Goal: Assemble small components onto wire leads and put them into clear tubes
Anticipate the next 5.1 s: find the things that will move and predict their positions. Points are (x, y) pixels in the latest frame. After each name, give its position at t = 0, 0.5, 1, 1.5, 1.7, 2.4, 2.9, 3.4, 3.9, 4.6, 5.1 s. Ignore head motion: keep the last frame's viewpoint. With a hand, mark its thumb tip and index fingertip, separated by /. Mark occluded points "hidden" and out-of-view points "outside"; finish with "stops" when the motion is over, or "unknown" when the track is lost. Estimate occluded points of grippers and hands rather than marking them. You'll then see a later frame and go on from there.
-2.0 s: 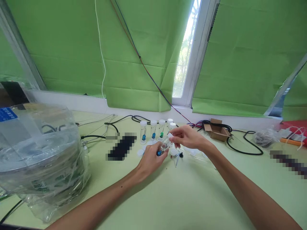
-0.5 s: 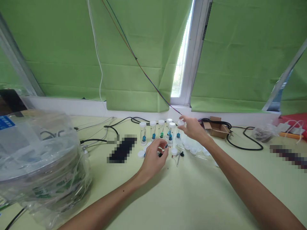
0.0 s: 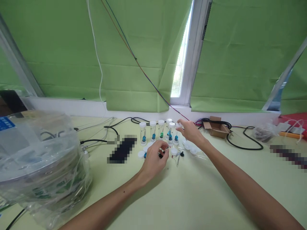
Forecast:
green twin-bell component: hidden hidden hidden (148, 172) (148, 172) (158, 173) (164, 174) (176, 174) (162, 146) (156, 137) (155, 135)
left hand: (168, 149)/(169, 149) (168, 149)/(170, 149) (165, 145)/(167, 146) (166, 148)/(165, 156) (165, 151)/(159, 158) (157, 182)/(147, 172) (173, 183)/(163, 180) (176, 176)/(175, 179) (165, 147)/(166, 146) (162, 137)/(159, 138) (160, 136)/(157, 136)
right hand: (177, 128)/(177, 123) (182, 122)/(181, 117) (177, 139)/(174, 137) (178, 156)/(175, 157) (169, 169)/(170, 171) (171, 166)/(171, 169) (173, 165)/(172, 168) (180, 150)/(177, 145) (187, 145)/(182, 141) (179, 154)/(173, 150) (167, 165)/(160, 156)

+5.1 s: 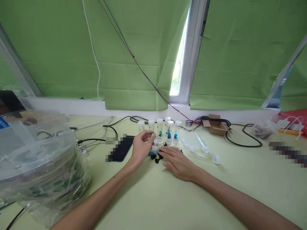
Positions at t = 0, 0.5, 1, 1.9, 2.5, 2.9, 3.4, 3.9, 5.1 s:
green twin-bell component: (153, 134) (152, 133) (152, 132) (152, 133) (151, 133) (152, 133) (152, 133) (154, 134) (160, 142)
left hand: (157, 135)/(155, 134) (157, 133)/(154, 134) (156, 133)/(153, 133) (156, 133)/(153, 134) (156, 133)/(153, 133) (157, 133)/(154, 134) (157, 133)/(154, 134) (158, 135)/(155, 135) (164, 143)/(163, 141)
right hand: (164, 163)/(158, 154) (166, 160)/(161, 155) (164, 145)/(158, 145) (163, 147)/(160, 149) (165, 146)/(163, 147) (169, 143)/(165, 145) (168, 142)/(166, 145) (168, 135)/(166, 137) (171, 130)/(169, 132)

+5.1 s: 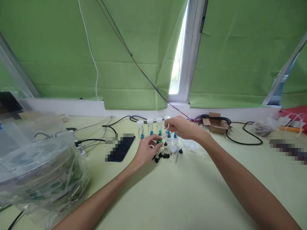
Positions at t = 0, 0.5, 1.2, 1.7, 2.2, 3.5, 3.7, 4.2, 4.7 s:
green twin-bell component: (159, 141) (159, 141) (159, 141) (163, 143) (166, 148) (148, 132) (146, 131) (153, 135) (157, 140)
left hand: (163, 143)/(163, 141) (163, 142)/(162, 140) (163, 142)/(162, 140) (166, 145)/(166, 143) (170, 150)/(171, 149) (152, 132)/(151, 131) (151, 131)/(149, 131) (158, 136)/(157, 135) (162, 140)/(161, 140)
right hand: (170, 129)/(168, 131) (172, 129)/(170, 132) (172, 129)/(170, 132) (175, 130)/(172, 131) (176, 134)/(173, 135) (173, 155)/(172, 154) (174, 154)/(172, 152) (173, 157)/(169, 152) (174, 158)/(167, 155)

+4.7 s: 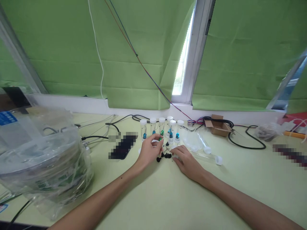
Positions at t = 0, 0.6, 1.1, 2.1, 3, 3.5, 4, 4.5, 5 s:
green twin-bell component: (160, 139) (158, 138) (160, 140) (161, 140) (163, 144) (166, 147) (173, 154) (175, 156) (175, 157)
left hand: (165, 140)/(164, 140) (163, 139)/(161, 138) (165, 140)/(164, 140) (167, 141)/(165, 141) (168, 144)/(167, 144) (172, 149)/(170, 149) (179, 156)/(179, 155) (181, 159)/(180, 156) (178, 153)/(179, 156)
right hand: (176, 157)/(170, 154) (179, 159)/(171, 156) (178, 158)/(167, 155) (175, 162)/(174, 162) (175, 158)/(172, 161) (175, 158)/(175, 161) (181, 151)/(179, 154) stops

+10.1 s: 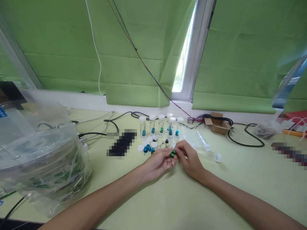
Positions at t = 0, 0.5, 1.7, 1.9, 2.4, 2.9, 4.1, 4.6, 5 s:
green twin-bell component: (173, 154) (173, 154) (164, 145) (164, 145) (165, 145) stops
left hand: (175, 150)/(177, 152) (175, 150)/(176, 152) (167, 140)/(170, 144) (167, 140)/(170, 143) (167, 141)/(171, 144) (168, 142)/(170, 145) stops

